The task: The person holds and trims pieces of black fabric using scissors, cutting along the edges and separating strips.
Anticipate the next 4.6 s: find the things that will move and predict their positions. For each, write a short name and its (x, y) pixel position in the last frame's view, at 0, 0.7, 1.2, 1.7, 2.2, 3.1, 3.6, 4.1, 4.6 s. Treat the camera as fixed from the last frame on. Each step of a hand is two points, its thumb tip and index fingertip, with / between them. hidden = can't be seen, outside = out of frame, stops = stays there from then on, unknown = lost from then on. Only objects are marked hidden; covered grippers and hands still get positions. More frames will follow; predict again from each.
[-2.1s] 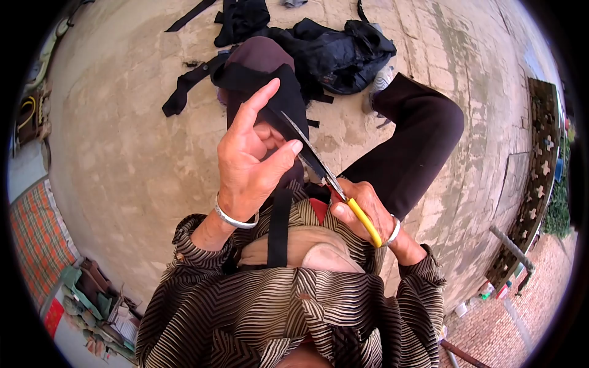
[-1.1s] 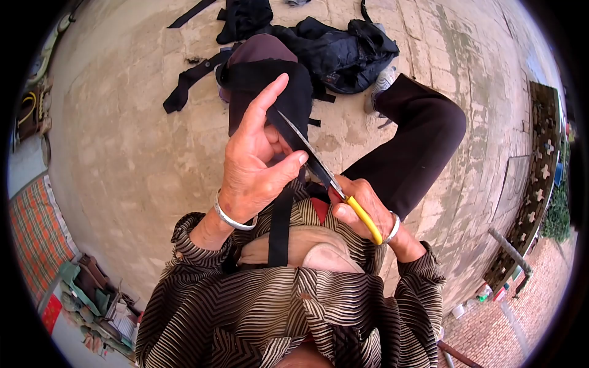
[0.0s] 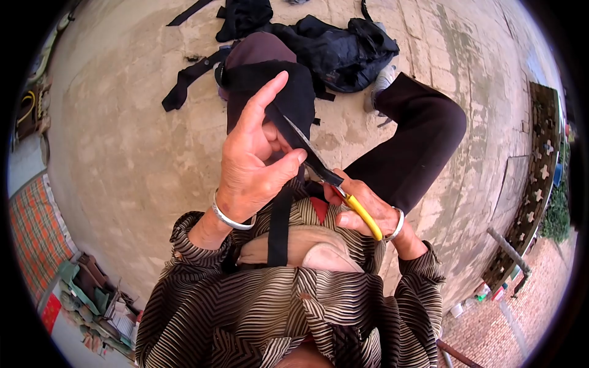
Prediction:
black fabric piece: (291, 101) (289, 99) (281, 99) (285, 98) (285, 97) (283, 97) (274, 95) (277, 97) (279, 97)
left hand: (303, 154)/(282, 77) (305, 156)/(280, 78) (294, 144)/(272, 76) (296, 151)/(275, 75) (299, 151)/(276, 76) (304, 158)/(267, 73) (287, 137)/(258, 71) (288, 144)/(263, 72) (291, 147)/(264, 72)
right hand: (329, 226)/(330, 194) (322, 212)/(333, 199) (323, 218)/(335, 198) (327, 225)/(331, 195) (321, 211)/(333, 195) (318, 211)/(330, 187) (318, 206)/(335, 197) (320, 218)/(322, 187) (316, 209)/(334, 194)

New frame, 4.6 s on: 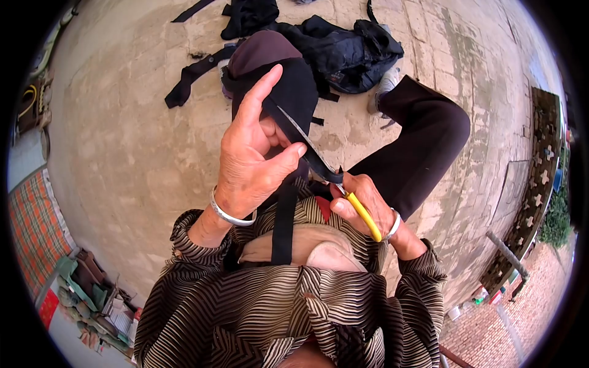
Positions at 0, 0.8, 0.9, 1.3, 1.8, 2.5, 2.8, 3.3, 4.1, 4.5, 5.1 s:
black fabric piece: (291, 96) (293, 94) (292, 94) (282, 90) (292, 95) (294, 97) (290, 97) (273, 94) (279, 98) stops
left hand: (302, 146)/(276, 69) (306, 154)/(273, 70) (307, 153)/(274, 70) (297, 136)/(265, 65) (300, 144)/(274, 67) (302, 152)/(274, 70) (302, 152)/(265, 69) (289, 137)/(264, 66) (294, 145)/(267, 69) (293, 146)/(264, 67) (299, 153)/(262, 68)
right hand: (324, 209)/(340, 195) (320, 209)/(336, 192) (320, 207)/(339, 195) (322, 202)/(340, 199) (318, 215)/(329, 183) (319, 218)/(328, 184) (318, 208)/(334, 187) (318, 200)/(338, 194) (314, 216)/(327, 183) (312, 206)/(337, 191) (313, 210)/(331, 184)

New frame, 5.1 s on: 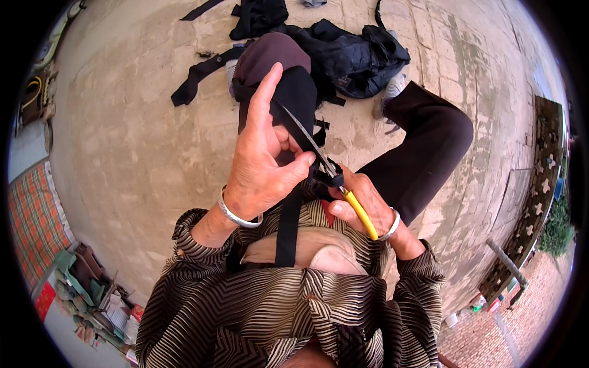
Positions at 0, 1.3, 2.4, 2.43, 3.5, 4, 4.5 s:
yellow-handled scissors: (333, 175) (329, 178) (329, 178) (329, 178) (329, 177) (326, 180) (314, 185)
black fabric piece: (293, 101) (275, 98) (277, 99) (277, 99) (269, 97) (259, 100) (245, 103)
left hand: (310, 155)/(277, 70) (289, 136)/(264, 67) (295, 147)/(265, 61) (295, 147)/(265, 61) (293, 146)/(263, 62) (278, 130)/(254, 62) (230, 118)/(214, 78)
right hand: (321, 212)/(338, 187) (315, 203)/(346, 195) (318, 213)/(341, 195) (318, 212)/(341, 195) (319, 206)/(337, 197) (314, 210)/(335, 200) (306, 218)/(332, 201)

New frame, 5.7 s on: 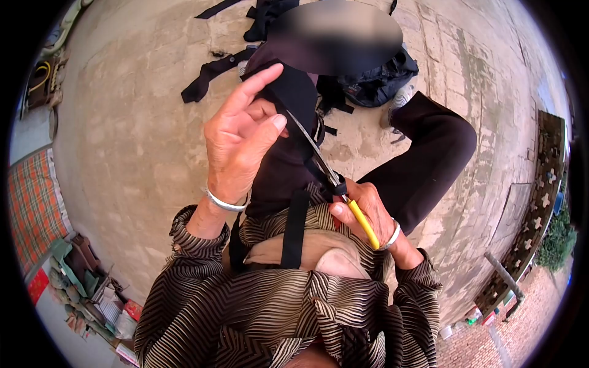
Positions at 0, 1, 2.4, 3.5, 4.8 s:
left hand: (284, 123)/(266, 67) (302, 140)/(275, 64) (314, 152)/(275, 62) (293, 135)/(265, 57) (304, 149)/(265, 53)
right hand: (324, 210)/(344, 203) (320, 227)/(334, 193) (318, 210)/(332, 190) (316, 223)/(332, 191) (313, 213)/(338, 186)

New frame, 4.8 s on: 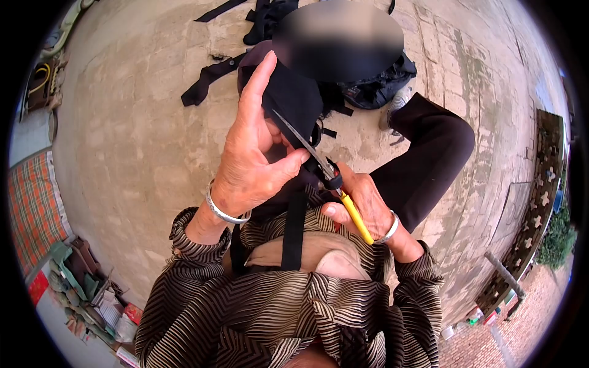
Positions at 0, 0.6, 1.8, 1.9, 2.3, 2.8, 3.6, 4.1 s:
black fabric piece: (291, 101) (276, 94) (284, 99) (282, 99) (293, 102) (275, 89) (286, 88) (280, 84)
left hand: (306, 150)/(267, 56) (290, 138)/(257, 56) (297, 147)/(262, 56) (296, 144)/(261, 56) (303, 153)/(269, 60) (286, 135)/(253, 50) (284, 126)/(273, 69) (284, 122)/(258, 58)
right hand: (314, 214)/(339, 187) (315, 207)/(339, 198) (316, 211)/(334, 193) (315, 215)/(329, 191) (314, 217)/(331, 185) (318, 207)/(336, 194) (315, 208)/(331, 193) (308, 206)/(327, 183)

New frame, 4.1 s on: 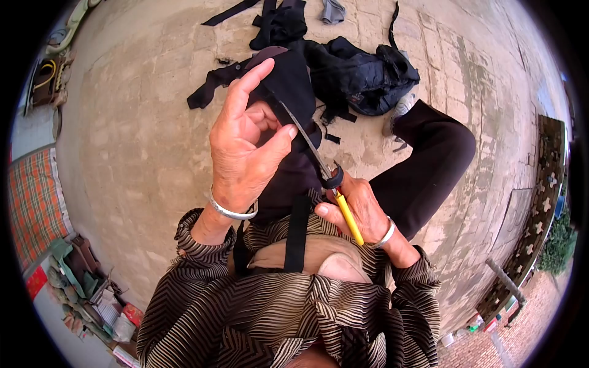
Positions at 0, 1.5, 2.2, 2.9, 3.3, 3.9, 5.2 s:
left hand: (292, 126)/(269, 63) (305, 145)/(271, 56) (293, 130)/(269, 62) (300, 140)/(271, 58) (297, 138)/(268, 58) (300, 138)/(268, 54) (302, 148)/(267, 53)
right hand: (313, 208)/(331, 186) (314, 215)/(318, 177) (312, 209)/(332, 192) (312, 216)/(317, 171) (315, 204)/(330, 191) (308, 223)/(314, 156) (310, 217)/(319, 164)

